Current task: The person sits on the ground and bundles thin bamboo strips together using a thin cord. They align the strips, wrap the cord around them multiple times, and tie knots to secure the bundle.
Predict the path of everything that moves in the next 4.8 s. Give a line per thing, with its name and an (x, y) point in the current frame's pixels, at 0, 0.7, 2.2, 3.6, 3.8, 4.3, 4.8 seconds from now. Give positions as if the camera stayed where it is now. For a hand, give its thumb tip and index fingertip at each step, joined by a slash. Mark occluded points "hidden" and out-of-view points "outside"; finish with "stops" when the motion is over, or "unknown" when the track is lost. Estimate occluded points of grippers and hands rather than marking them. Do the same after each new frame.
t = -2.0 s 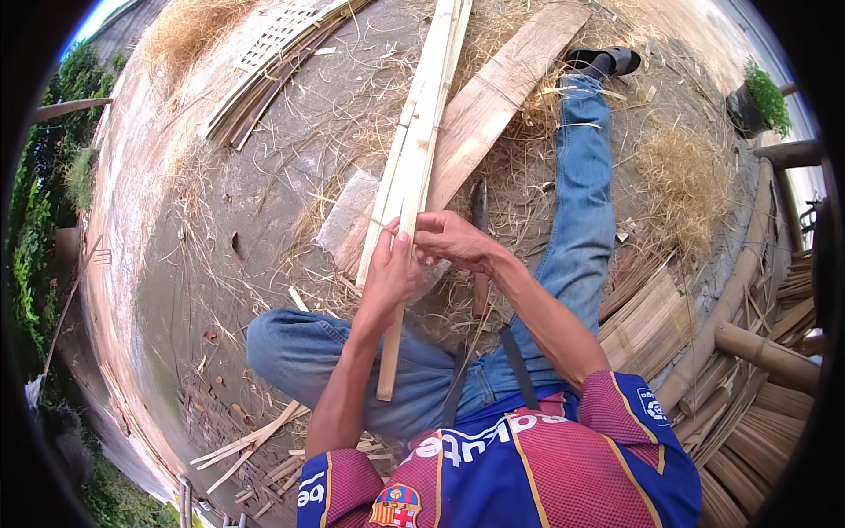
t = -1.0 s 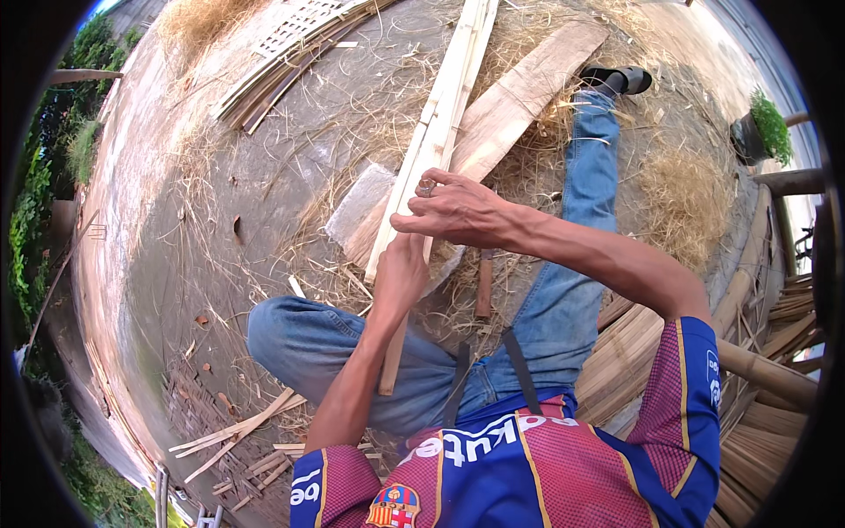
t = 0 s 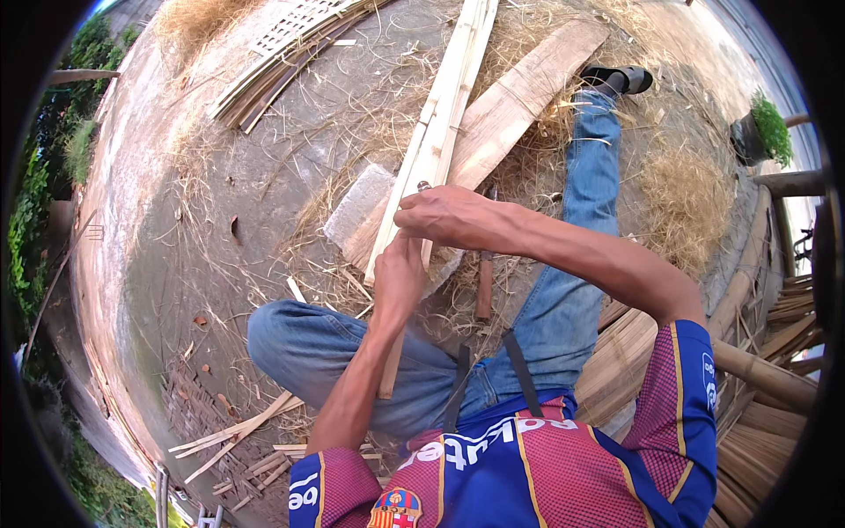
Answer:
left hand: (415, 236)/(415, 232) (425, 237)/(410, 236) (438, 240)/(431, 263) (436, 242)/(431, 234) (437, 242)/(434, 236) (437, 245)/(436, 245) (435, 227)/(420, 227)
right hand: (413, 234)/(417, 226) (436, 214)/(441, 217) (405, 220)/(419, 215) (410, 231)/(434, 228) (390, 227)/(415, 219) (411, 208)/(414, 204) (425, 213)/(438, 209)

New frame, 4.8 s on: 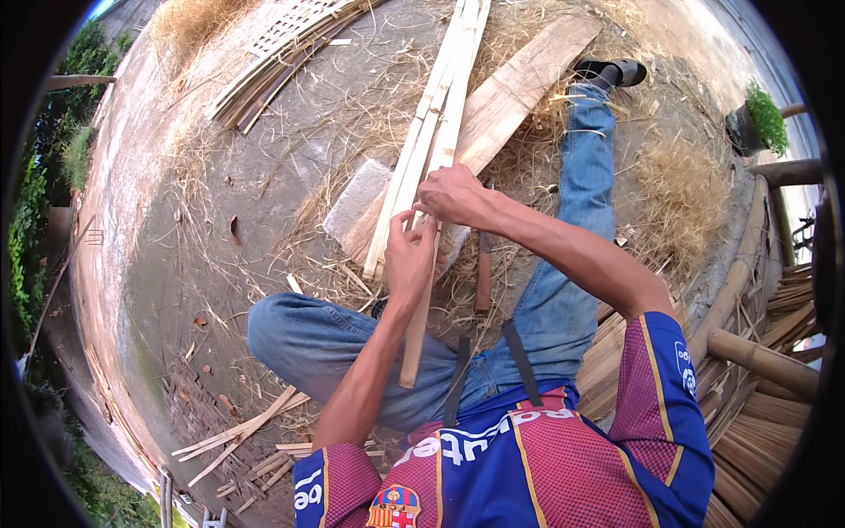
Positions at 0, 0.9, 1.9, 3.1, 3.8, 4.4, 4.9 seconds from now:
tied bundle of pale bamboo strips: (446, 145) (460, 142) (460, 149) (465, 157) (474, 166) stops
thin binding cord: (425, 215) (451, 215) (451, 236) (456, 252) (466, 245) (461, 257) (464, 251)
left hand: (432, 219)/(417, 220) (437, 216)/(437, 217) (433, 219)/(438, 223) (472, 239)/(450, 229) (473, 239)/(464, 235) (450, 232)/(456, 235) (469, 263)/(471, 280)
right hand: (422, 205)/(435, 202) (445, 167)/(467, 164) (456, 164)/(464, 163) (455, 168)/(458, 172) (479, 240)/(481, 227) (472, 241)/(481, 243) (475, 239)/(483, 240)

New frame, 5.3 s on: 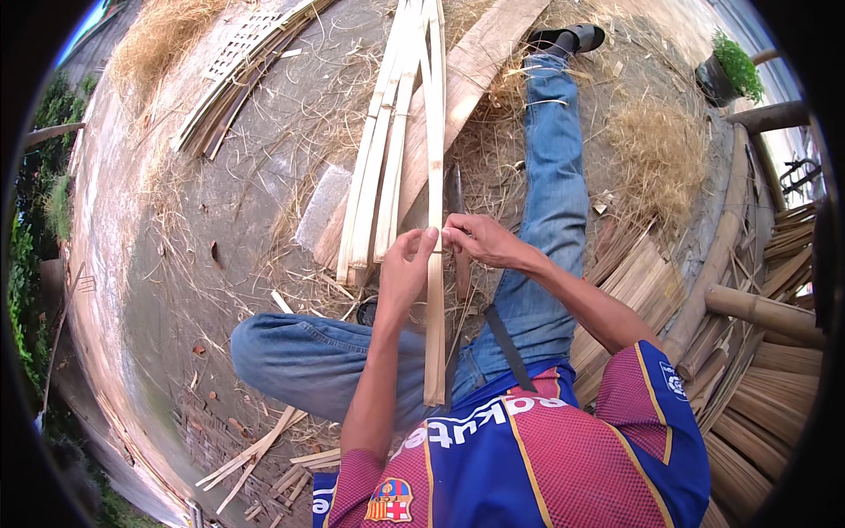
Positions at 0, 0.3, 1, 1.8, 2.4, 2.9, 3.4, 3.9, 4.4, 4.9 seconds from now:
tied bundle of pale bamboo strips: (436, 158) (429, 155) (432, 162) (413, 102) (447, 77) (383, 143) (385, 136) (387, 123) stops
thin binding cord: (438, 249) (432, 248) (439, 251) (413, 253) (425, 154) hidden hidden hidden hidden hidden
loose bunch of long bamboo strips: (264, 445) (264, 445) (264, 445) (264, 445) (264, 445) (264, 445) (264, 445) (264, 445) (264, 445) (274, 422)
left hand: (436, 230)/(430, 237) (441, 183)/(417, 172) (447, 185)/(434, 187) (427, 316)/(429, 333) (419, 334)/(442, 336) (363, 239)/(396, 248) (341, 254)/(363, 255) (315, 347)/(344, 349) (306, 443)/(313, 449) (297, 392)/(312, 405)
right hand: (444, 232)/(450, 242) (444, 233)/(443, 234) (454, 251)/(458, 256) (400, 115)/(396, 126) (428, 22)/(416, 28) (420, 118)/(427, 116) (385, 184)/(387, 191) (394, 178)/(393, 190) (455, 197)/(466, 208) (467, 194)/(476, 204)

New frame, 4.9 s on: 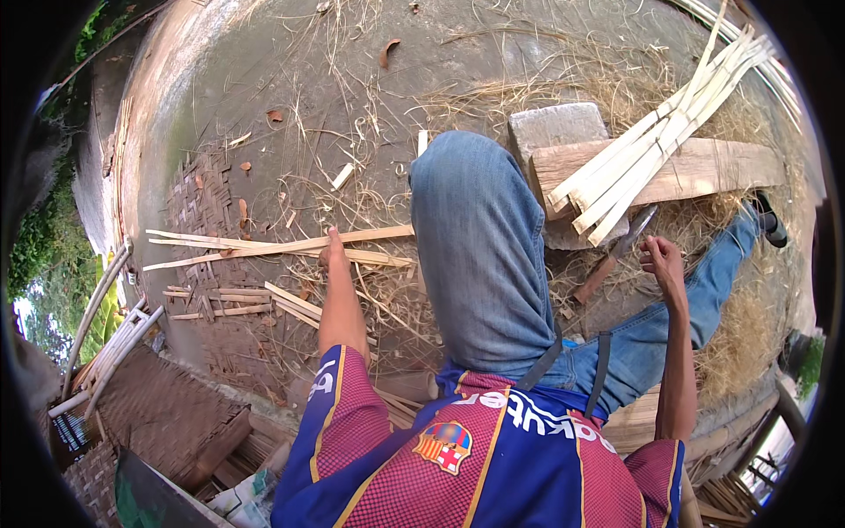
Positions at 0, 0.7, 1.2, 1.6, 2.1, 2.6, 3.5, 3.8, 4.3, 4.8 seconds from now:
loose bunch of long bamboo strips: (310, 247) (274, 198) outside (631, 119) (605, 159) (574, 152) (547, 98) (655, 115) (648, 79) (738, 168)
left hand: (334, 230)/(332, 251) (242, 199)/(246, 195) outside (624, 95)/(637, 92) (592, 125)/(606, 136) (597, 117)/(617, 120) (331, 187)/(373, 183) (302, 120)/(319, 111) (252, 100)/(274, 101) (363, 56)/(415, 79)
right hand: (649, 237)/(643, 248) (641, 234)/(633, 246) (679, 229)/(664, 229) unknown

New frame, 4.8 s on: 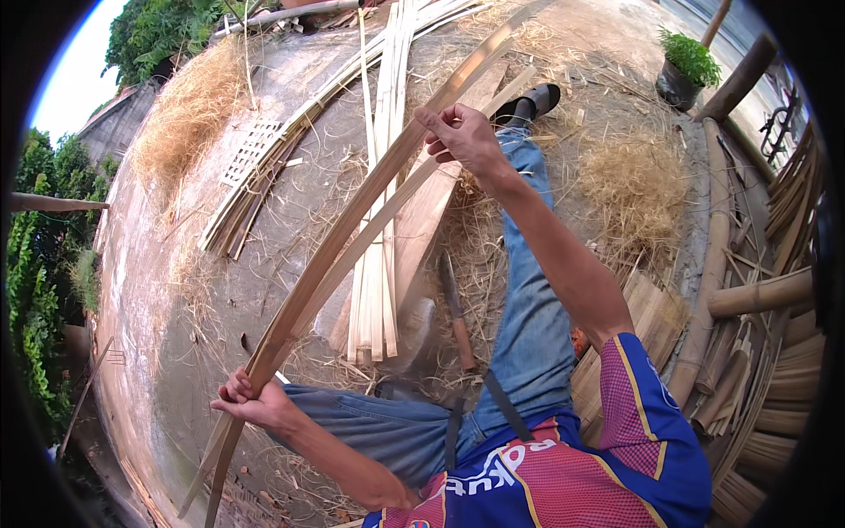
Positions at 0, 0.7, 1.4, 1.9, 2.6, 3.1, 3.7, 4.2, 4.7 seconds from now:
loose bunch of long bamboo strips: (350, 231) (359, 267) (386, 248) (406, 253) (370, 265) (348, 227) (398, 270) (411, 304) (426, 295)
left hand: (207, 402)/(227, 395) (223, 392)/(242, 383) (294, 306)/(326, 277) (358, 250)/(387, 228) (314, 427)/(292, 397) (357, 286)/(340, 267) (392, 276)/(380, 266) (408, 354)/(419, 361) (432, 342)/(415, 329)
right hand: (423, 112)/(429, 129) (439, 157)/(444, 150) (334, 403)/(328, 392) (293, 381)/(289, 379) (386, 182)/(376, 204) (378, 92)/(371, 114) (406, 320)/(401, 316) (410, 291)/(404, 299) (428, 280)/(425, 289)

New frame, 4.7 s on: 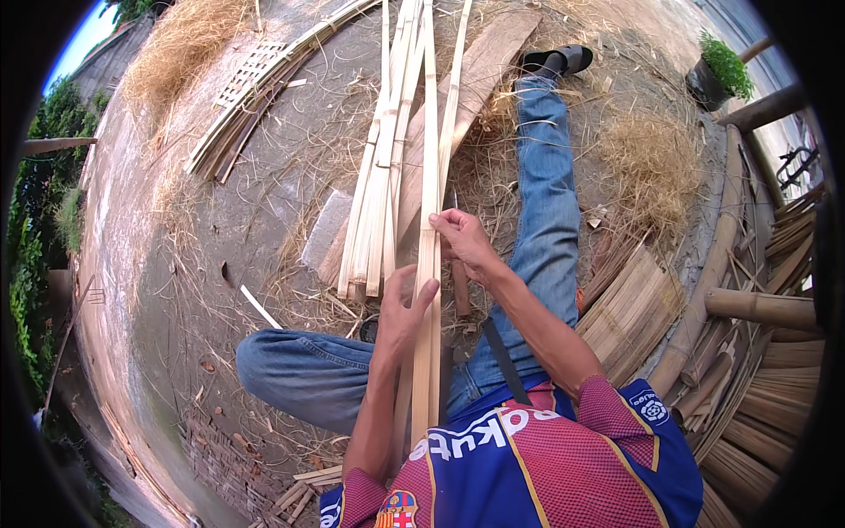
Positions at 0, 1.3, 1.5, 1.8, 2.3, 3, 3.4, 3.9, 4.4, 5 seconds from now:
loose bunch of long bamboo strips: (430, 231) (427, 241) (429, 236) (425, 234) (421, 236) (414, 236) (414, 241) (409, 236) (390, 238) (407, 236)
left hand: (434, 283)/(414, 267) (421, 292)/(406, 268) (416, 284)/(410, 279) (420, 280)/(421, 279) (399, 274)/(400, 270) (404, 272)/(412, 270) (409, 275)/(396, 259) (392, 273)/(398, 256) (345, 254)/(351, 236) (402, 267)/(388, 250)
right hand: (435, 215)/(429, 225) (452, 217)/(446, 221) (450, 214)/(441, 217) (432, 221)/(429, 217) (422, 232)/(421, 229) (417, 230)/(412, 230) (404, 232)/(409, 233) (422, 220)/(412, 225) (408, 215)/(408, 217) (412, 220)/(431, 197)

